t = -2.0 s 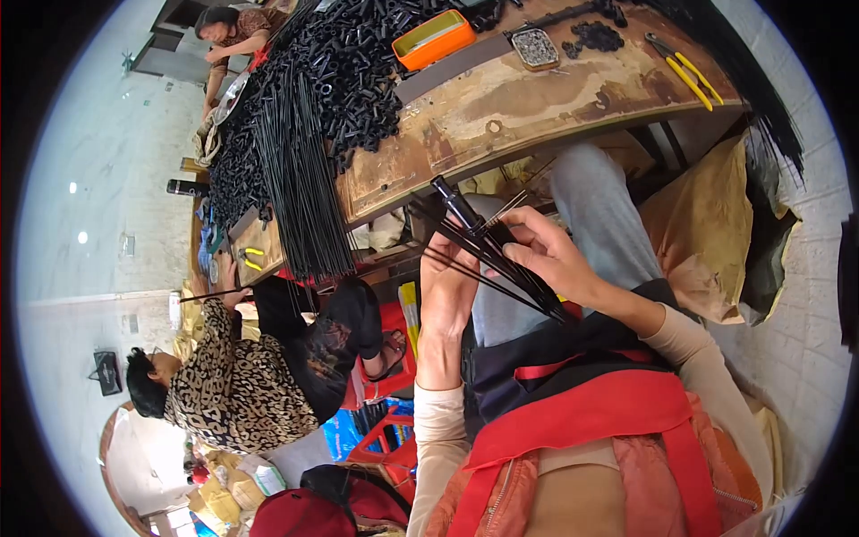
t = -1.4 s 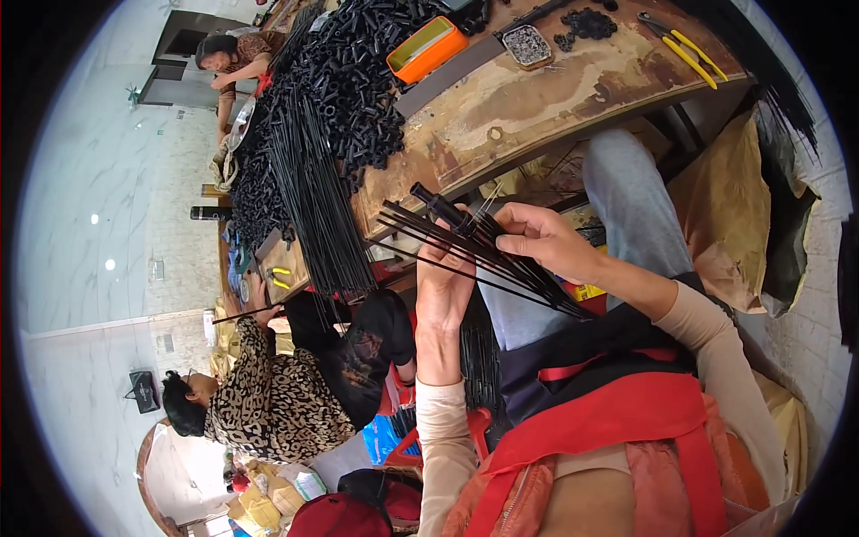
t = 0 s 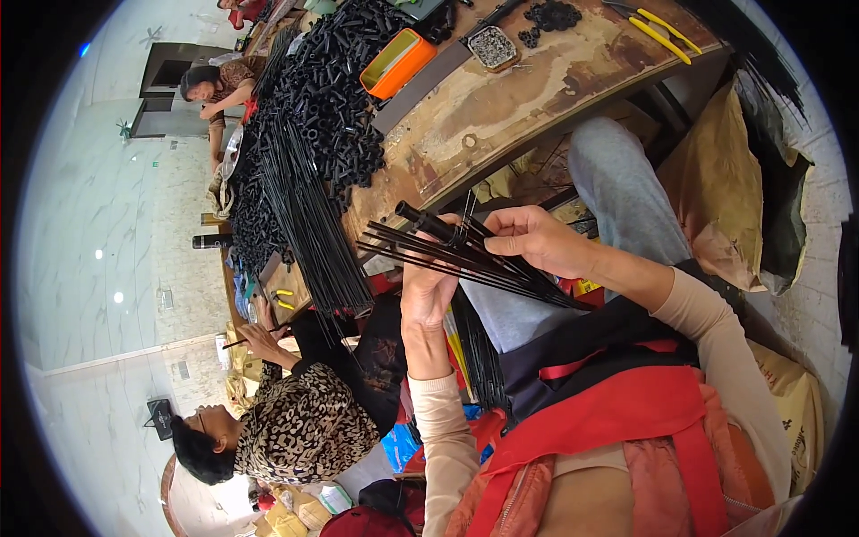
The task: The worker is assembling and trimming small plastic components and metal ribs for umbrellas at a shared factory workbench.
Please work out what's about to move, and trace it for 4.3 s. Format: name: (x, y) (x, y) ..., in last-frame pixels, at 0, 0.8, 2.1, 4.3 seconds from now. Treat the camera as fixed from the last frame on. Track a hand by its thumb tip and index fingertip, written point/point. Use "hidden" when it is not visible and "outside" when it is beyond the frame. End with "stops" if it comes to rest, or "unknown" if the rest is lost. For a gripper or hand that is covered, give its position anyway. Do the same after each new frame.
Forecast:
left hand: (453, 261)/(452, 219) (458, 253)/(460, 224) (478, 232)/(460, 223) (477, 212)/(468, 206)
right hand: (488, 247)/(480, 246) (494, 253)/(481, 252) (492, 242)/(484, 231) (488, 220)/(483, 218)

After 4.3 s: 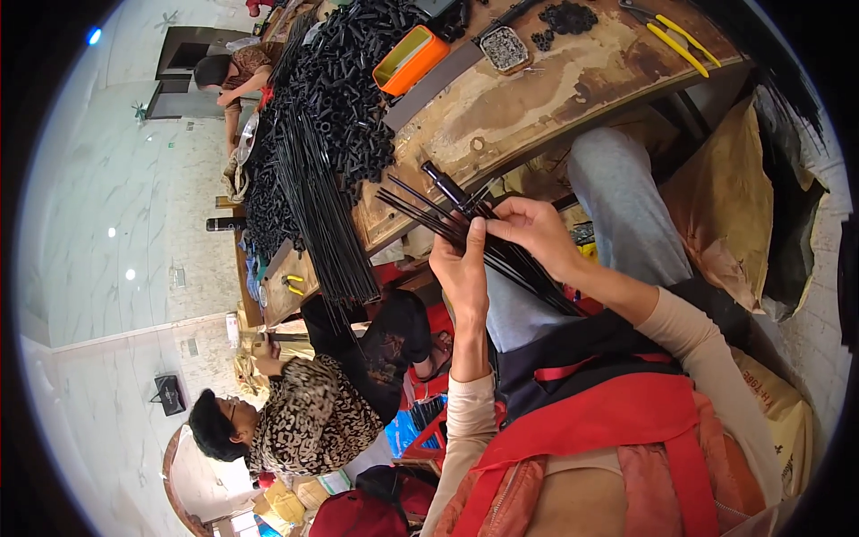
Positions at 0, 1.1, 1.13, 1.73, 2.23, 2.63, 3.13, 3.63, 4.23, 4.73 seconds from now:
black umbrella rib assembly with plastic runner: (491, 247) (478, 254) (477, 254) (479, 254) (481, 252) (478, 262) (477, 259) (480, 263) (521, 237) (530, 227)
yellow-handled end-cutting pliers: (671, 36) (671, 36) (671, 36) (671, 36) (671, 36) (671, 36) (671, 36) (671, 36) (671, 36) (673, 17)
left hand: (479, 218)/(471, 210) (481, 227)/(473, 217) (481, 228)/(473, 217) (477, 224)/(471, 215) (483, 229)/(485, 217) (479, 236)/(483, 223) (483, 237)/(489, 222) (481, 237)/(489, 227) (528, 242)/(534, 234) (554, 229)/(547, 205)
right hand: (490, 226)/(486, 223) (491, 242)/(489, 233) (491, 240)/(489, 232) (493, 235)/(484, 229) (497, 236)/(487, 234) (488, 239)/(468, 241) (496, 246)/(489, 242) (492, 243)/(512, 246) (651, 144)/(643, 134) (679, 25)/(686, 13)

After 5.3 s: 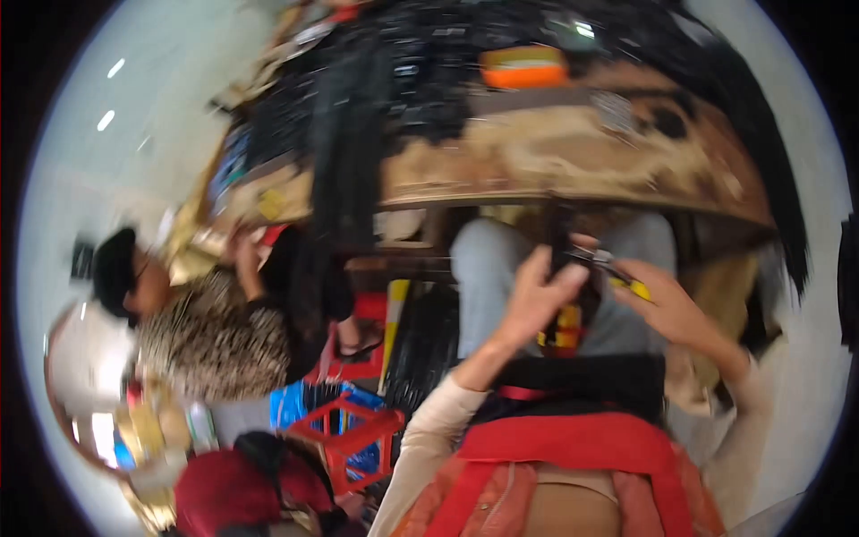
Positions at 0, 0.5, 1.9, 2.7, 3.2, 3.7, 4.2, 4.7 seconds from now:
black umbrella rib assembly with plastic runner: (558, 266) (552, 281) (554, 283) (550, 278) (551, 279) (555, 278) (539, 270) (540, 261)
yellow-handled end-cutting pliers: (623, 277) (613, 294) (624, 294) (618, 298) (623, 307) (625, 306) (606, 277) (610, 249)
left hand: (581, 269)/(584, 247) (576, 278)/(585, 264) (577, 284)/(591, 264) (566, 281)/(578, 272) (567, 283)/(566, 289) (572, 280)/(571, 291) (560, 257)/(565, 256) (560, 255)/(556, 263)
right hand: (622, 294)/(613, 266) (619, 306)/(601, 263) (633, 335)/(632, 305) (616, 319)/(624, 307) (615, 309)/(616, 343) (608, 319)/(619, 334) (609, 300)/(598, 274) (628, 268)/(599, 223)

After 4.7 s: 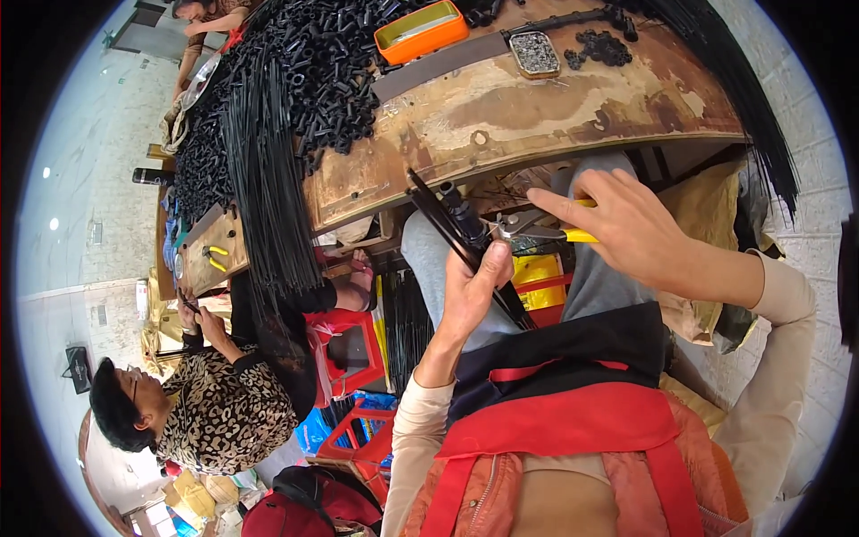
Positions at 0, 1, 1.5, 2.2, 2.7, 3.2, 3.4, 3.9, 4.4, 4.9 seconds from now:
black umbrella rib assembly with plastic runner: (481, 255) (480, 260) (490, 274) (493, 266) (499, 270) (505, 274) (500, 280) (497, 296) (499, 312) (476, 243)
yellow-handled end-cutting pliers: (558, 226) (571, 257) (583, 283) (580, 234) (585, 261) (590, 268) (588, 283) (582, 293) (586, 317) (582, 162)
left hand: (502, 242)/(502, 250) (505, 263)/(498, 261) (513, 271)/(510, 264) (520, 251)/(516, 213) (530, 265)/(542, 232) (536, 277)/(548, 241) (535, 286)/(544, 248) (531, 299)/(536, 271) (523, 312)/(518, 295) (493, 215)/(497, 200)
right hand: (589, 232)/(538, 194) (596, 292)/(570, 242) (596, 327)/(587, 277) (603, 255)/(589, 208) (601, 288)/(595, 239) (610, 291)/(604, 256) (609, 312)/(604, 285) (581, 313)/(571, 288) (578, 339)/(593, 336) (574, 185)/(578, 174)

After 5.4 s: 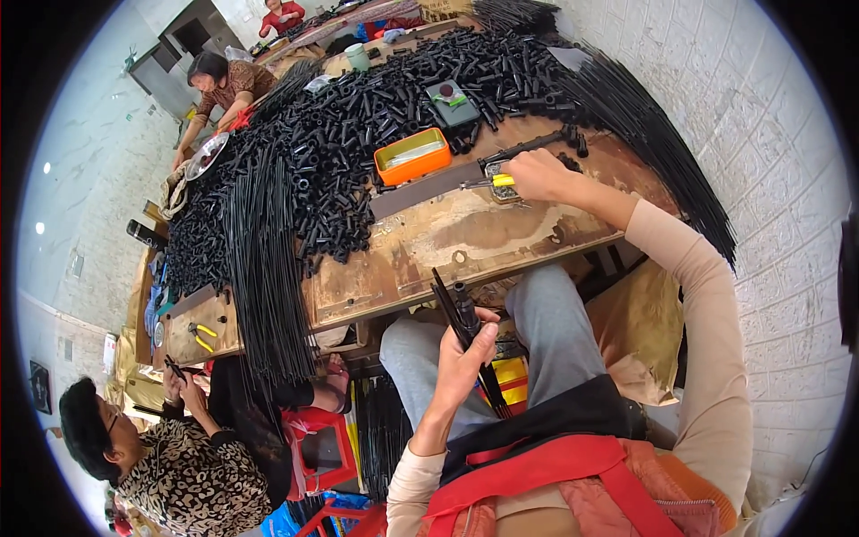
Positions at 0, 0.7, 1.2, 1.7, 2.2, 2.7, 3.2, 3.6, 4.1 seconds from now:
black umbrella rib assembly with plastic runner: (472, 341) (454, 376) (468, 381) (471, 374) (474, 378) (478, 377) (474, 368) (474, 370) (473, 380)
yellow-handled end-cutting pliers: (501, 180) (513, 215) (520, 352) (532, 339) (539, 348) (543, 361) (517, 329) (539, 371) (545, 387)
left hand: (493, 323)/(495, 318) (468, 363)/(468, 335) (464, 377)/(482, 326) (465, 369)/(486, 326) (471, 371)/(501, 336) (478, 373)/(505, 337) (467, 364)/(491, 315) (470, 362)/(503, 357) (461, 371)/(498, 362)
right hand: (520, 181)/(516, 178) (492, 223)/(492, 227) (498, 362)/(485, 356) (515, 338)/(504, 336) (511, 360)/(515, 354) (513, 363)/(511, 352) (509, 353)/(515, 338) (551, 378)/(541, 365) (545, 388)/(561, 398)

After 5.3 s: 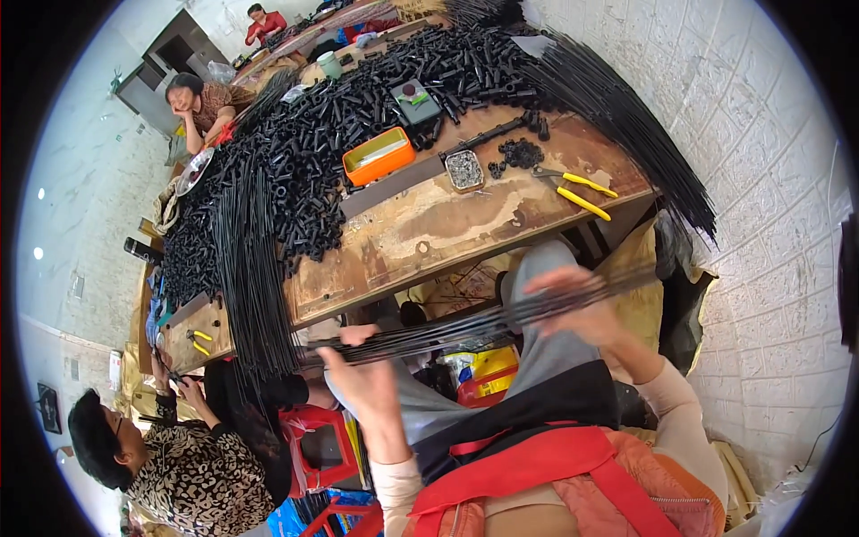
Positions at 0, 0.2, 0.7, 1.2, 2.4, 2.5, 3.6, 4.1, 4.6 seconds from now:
black umbrella rib assembly with plastic runner: (476, 326) (539, 281) (474, 341) (469, 353) (475, 342) (475, 342) (476, 344) stops
left hand: (313, 348)/(339, 334) (398, 322)/(424, 305) (465, 333)/(467, 312) (467, 343)/(453, 339) (465, 326)/(458, 322) (468, 329)/(462, 325) (483, 329)/(483, 296) (480, 331)/(482, 306) (487, 321)/(482, 299)
right hand: (541, 326)/(527, 292) (632, 243)/(633, 218) (475, 345)/(463, 316) (470, 345)/(483, 322) (503, 163)/(501, 159) (500, 161)/(498, 157) (492, 292)/(480, 279) (491, 301)/(480, 295) (491, 312)/(486, 292)

